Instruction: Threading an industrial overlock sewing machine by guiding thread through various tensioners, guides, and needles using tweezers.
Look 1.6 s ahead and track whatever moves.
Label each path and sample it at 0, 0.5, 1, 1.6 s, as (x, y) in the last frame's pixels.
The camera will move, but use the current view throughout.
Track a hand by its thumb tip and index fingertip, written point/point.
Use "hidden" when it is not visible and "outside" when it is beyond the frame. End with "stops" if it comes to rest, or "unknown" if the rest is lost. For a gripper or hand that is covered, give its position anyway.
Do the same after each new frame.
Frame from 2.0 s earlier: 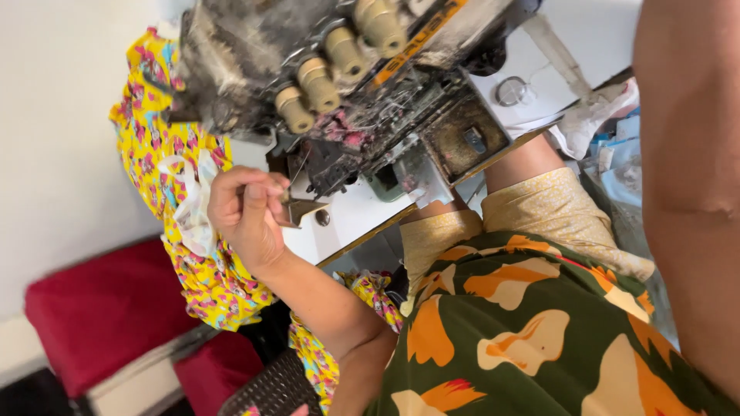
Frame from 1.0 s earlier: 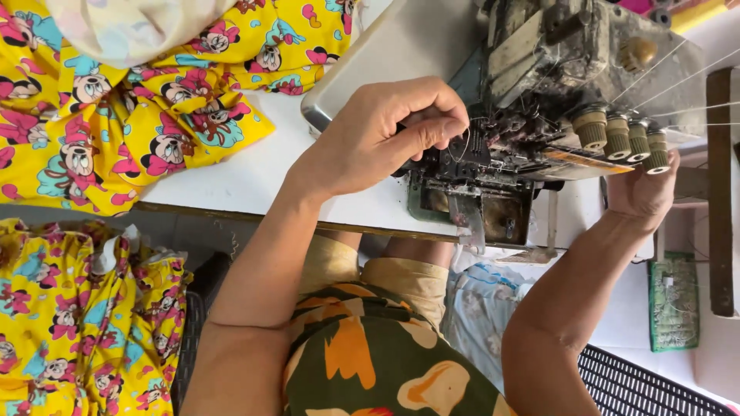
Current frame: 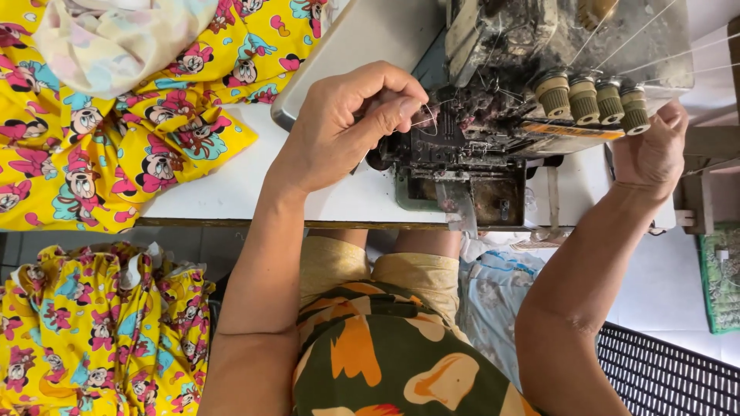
white sewing thread: (425, 120) (450, 113) (467, 124) (460, 125)
left hand: (410, 103)/(422, 108) (444, 109)/(444, 100) (477, 105)/(473, 102) (463, 112)/(459, 95)
right hand: (625, 116)/(640, 125) (633, 119)/(634, 98) (645, 123)/(648, 78) (643, 118)/(648, 78)

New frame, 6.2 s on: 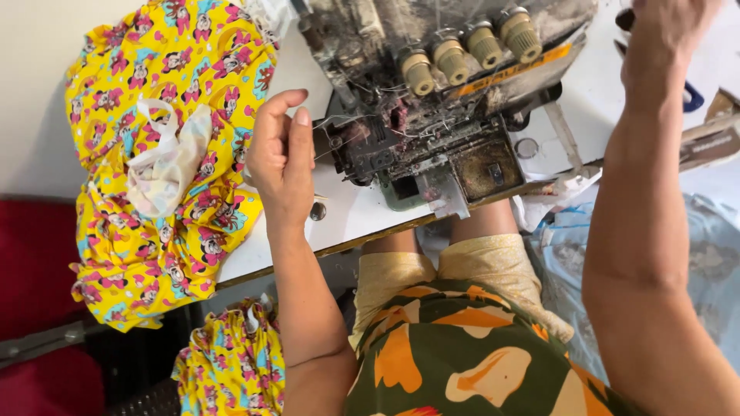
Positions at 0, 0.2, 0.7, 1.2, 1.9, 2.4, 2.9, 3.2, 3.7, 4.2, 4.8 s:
metal tweezers: hidden (689, 24) (451, 181) (439, 174) (425, 161) (429, 163) (424, 151) (427, 165) (420, 159) (435, 181) (431, 200)
white sewing thread: (333, 120) (327, 127) (322, 134) (323, 132) (321, 133) (321, 133) (321, 133) (317, 136) stops
left hand: (301, 115)/(307, 100) (299, 119)/(306, 108) (289, 127)/(296, 110) (294, 127)/(301, 114) (290, 127)/(298, 117) (292, 127)/(300, 116) (292, 130)/(300, 119) (288, 129)/(297, 121) (287, 132)/(298, 124) stops
right hand: outside/(686, 14) (659, 47)/(638, 54) (449, 185)/(455, 181) (438, 185)/(449, 179) (434, 176)/(435, 165) (437, 181)/(439, 165) (436, 173)/(435, 161) (435, 187)/(442, 172) (432, 180)/(431, 170) (439, 188)/(446, 190) (430, 170)/(423, 156)

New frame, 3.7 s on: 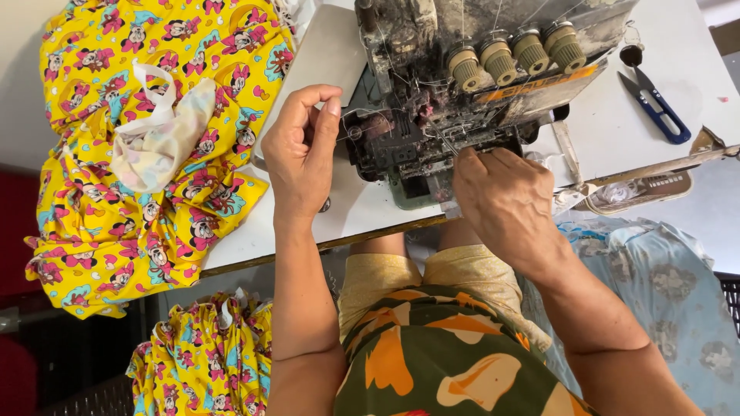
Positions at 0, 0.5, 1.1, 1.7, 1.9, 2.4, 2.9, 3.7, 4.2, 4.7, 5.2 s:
metal tweezers: (453, 149) (469, 170) (462, 189) (455, 207) (470, 221) (476, 162) (454, 140) (474, 163) (474, 166) (514, 196) (519, 151)
white sewing thread: (358, 111) (356, 112) (355, 113) (359, 108) (366, 106) (378, 110) (373, 112) (373, 111) (444, 126) (467, 123) (463, 153)
left hand: (330, 103)/(339, 97) (331, 105)/(340, 99) (329, 104)/(339, 100) (331, 99)/(342, 92) (337, 100)/(346, 93) (350, 102)/(353, 99) (344, 106)/(349, 101) (345, 107)/(345, 96) (441, 132)/(435, 118) (456, 120)/(454, 126) (447, 166)/(444, 168)
right hand: (463, 171)/(463, 161) (473, 177)/(478, 180) (458, 161)/(453, 147) (466, 220)/(473, 217) (481, 228)/(471, 219) (485, 168)/(494, 185) (464, 144)/(476, 174) (482, 175)/(484, 179) (484, 180)/(491, 185) (516, 206)/(521, 198) (532, 164)/(535, 146)

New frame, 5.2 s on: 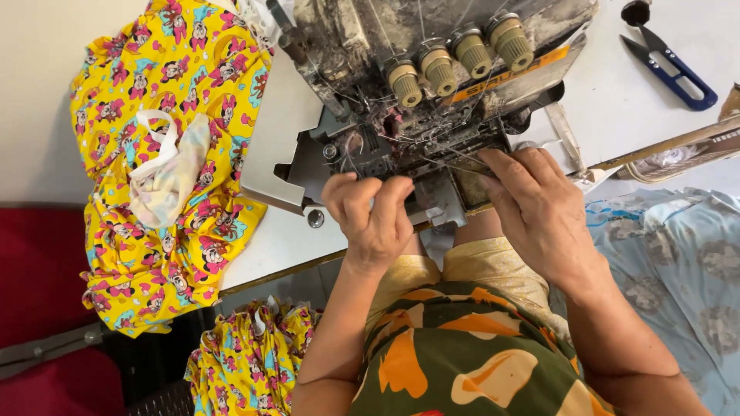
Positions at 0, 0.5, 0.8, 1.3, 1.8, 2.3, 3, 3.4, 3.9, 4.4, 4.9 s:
metal tweezers: (474, 163) (438, 166) (422, 167) (395, 154) (391, 153) (408, 161) (389, 166) (385, 165) (394, 175) (389, 167) (411, 189)
white sewing thread: (421, 169) (389, 183) (385, 181) (380, 181) stops
left hand: (405, 185)/(404, 186) (389, 221)/(387, 216) (385, 226)/(382, 222) (384, 216)/(378, 216) (380, 212)/(373, 215) (377, 212)/(372, 209) (378, 205)/(372, 207) stops
right hand: (489, 175)/(490, 156) (429, 176)/(432, 155) (431, 185)/(429, 163) (411, 174)/(401, 154) (404, 167)/(404, 158) (423, 176)/(412, 169) (390, 173)/(388, 184) (387, 172)/(384, 179) (397, 181)/(393, 190) (391, 172)/(386, 183) (418, 204)/(416, 203)

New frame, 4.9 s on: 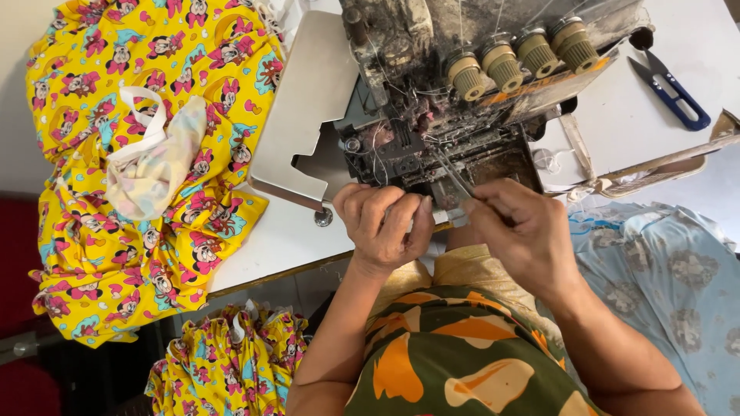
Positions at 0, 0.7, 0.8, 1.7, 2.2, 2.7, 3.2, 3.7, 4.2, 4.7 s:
metal tweezers: (461, 185) (447, 159) (450, 161) (516, 169) (554, 169) (441, 156) (491, 198) (504, 162) (464, 148) (461, 141)
white sewing thread: (425, 171) (432, 169) (433, 169) (448, 178) (456, 173) (432, 178) (416, 177) (436, 165) (437, 156) (438, 155)
left hand: (426, 197)/(417, 205) (430, 197)/(421, 205) (430, 197)/(421, 205) (441, 205)/(442, 192) (451, 195)/(454, 190) (427, 197)/(432, 188) (416, 198)/(423, 190) (435, 186)/(444, 177) (427, 182)/(438, 171) (428, 179)/(437, 175)
right hand: (468, 200)/(465, 199) (458, 182)/(457, 182) (460, 186)/(461, 192) (532, 188)/(525, 179) (535, 175)/(530, 157) (457, 144)/(446, 128) (477, 170)/(469, 167) (495, 187)/(504, 160) (497, 174)/(484, 150) (482, 160)/(475, 141)

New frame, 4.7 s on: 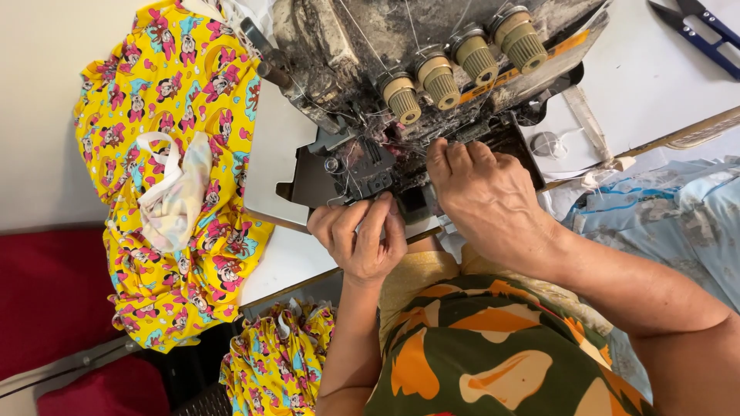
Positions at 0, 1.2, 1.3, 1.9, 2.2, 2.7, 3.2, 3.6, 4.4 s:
metal tweezers: (421, 153) (448, 162) (470, 169) (526, 170) (490, 188) (406, 158) (399, 149) (411, 149) (431, 194)
white sewing thread: (391, 176) (422, 150) (433, 152) (385, 159) (382, 166) (359, 174) (352, 173) (351, 186) (402, 175)
left hand: (386, 201)/(391, 198) (420, 141)/(413, 151) (427, 141)/(419, 150) (405, 184)/(412, 191) (406, 198)/(408, 205) (383, 213)/(388, 215) (379, 217)/(379, 214) (368, 175)/(369, 167) (416, 180)/(408, 191)
right hand: (446, 169)/(437, 150) (479, 172)/(465, 161) (505, 184)/(491, 169) (522, 190)/(522, 169) (452, 197)/(454, 186) (400, 171)/(398, 178) (390, 171)/(390, 183) (398, 169)/(404, 187) (428, 203)/(426, 199)

